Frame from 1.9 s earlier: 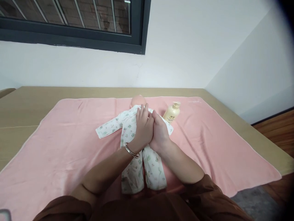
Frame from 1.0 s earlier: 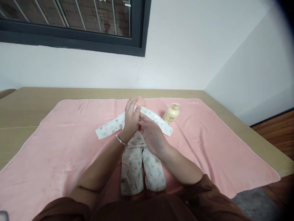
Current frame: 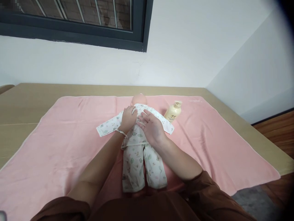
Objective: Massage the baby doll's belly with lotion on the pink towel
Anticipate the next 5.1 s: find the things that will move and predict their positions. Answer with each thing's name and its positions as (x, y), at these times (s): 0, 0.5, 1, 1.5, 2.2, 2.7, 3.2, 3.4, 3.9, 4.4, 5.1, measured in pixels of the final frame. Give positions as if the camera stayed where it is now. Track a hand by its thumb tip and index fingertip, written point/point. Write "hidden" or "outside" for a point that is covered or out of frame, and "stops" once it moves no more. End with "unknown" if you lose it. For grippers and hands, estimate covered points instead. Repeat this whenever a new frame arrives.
left hand: (136, 109)/(137, 108) (135, 111)/(137, 109) (135, 111)/(137, 108) (132, 108)/(132, 104) (133, 110)/(134, 106) (136, 111)/(137, 106) (138, 112)/(137, 107) (141, 113)/(139, 108) (138, 112)/(137, 106) (138, 113)/(137, 107) (139, 114)/(140, 112)
right hand: (146, 115)/(145, 107) (140, 113)/(137, 108) (139, 112)/(136, 108) (137, 115)/(134, 109) (136, 119)/(135, 111) (141, 112)/(144, 106) (141, 119)/(142, 112) (144, 111)/(144, 107) (143, 117)/(144, 114) (143, 113)/(144, 106) (142, 113)/(143, 105)

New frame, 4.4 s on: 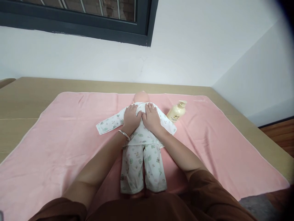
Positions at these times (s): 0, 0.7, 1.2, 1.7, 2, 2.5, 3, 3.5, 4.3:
left hand: (139, 111)/(138, 106) (140, 113)/(141, 111) (139, 112)/(138, 106) (139, 112)/(136, 106) (139, 112)/(136, 105) (138, 111)/(137, 107) (143, 116)/(141, 108) (140, 112)/(139, 106) (134, 110)/(134, 104)
right hand: (144, 112)/(146, 105) (143, 112)/(145, 104) (143, 114)/(144, 107) (144, 114)/(146, 112) (143, 113)/(145, 107) (142, 116)/(143, 109) (146, 110)/(145, 106) (144, 114)/(145, 112) (140, 114)/(140, 104)

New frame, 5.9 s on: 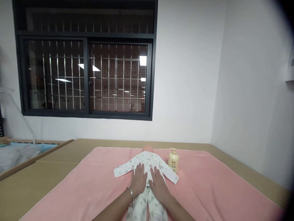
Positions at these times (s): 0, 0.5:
left hand: (146, 174)/(143, 165) outside
right hand: (150, 180)/(152, 170) outside

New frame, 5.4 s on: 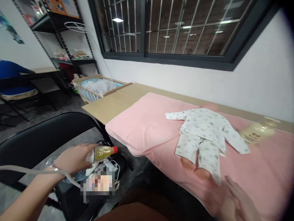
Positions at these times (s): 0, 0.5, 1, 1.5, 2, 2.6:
clear plastic drink bottle: (92, 155) (157, 147) (169, 146) stops
red bottle cap: (116, 149) (190, 158) (202, 156) (204, 155) (204, 157) (203, 155)
left hand: (88, 162)/(97, 147) (158, 153)/(166, 139) (166, 151)/(176, 141) (168, 151)/(178, 139) (167, 151)/(178, 142) (166, 150)/(176, 140)
right hand: (221, 192)/(222, 174) (193, 159)/(188, 149) (201, 158)/(198, 152) (205, 161)/(201, 149) (204, 158)/(199, 157) (202, 161)/(202, 147)

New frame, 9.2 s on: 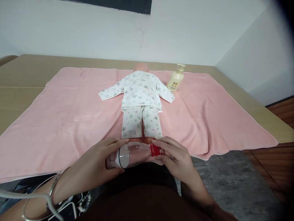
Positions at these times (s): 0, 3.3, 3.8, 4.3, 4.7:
right hand: (159, 152)/(152, 141) (158, 147)/(156, 134) (174, 133)/(169, 132) (248, 36)/(218, 67) (183, 56)/(182, 51)

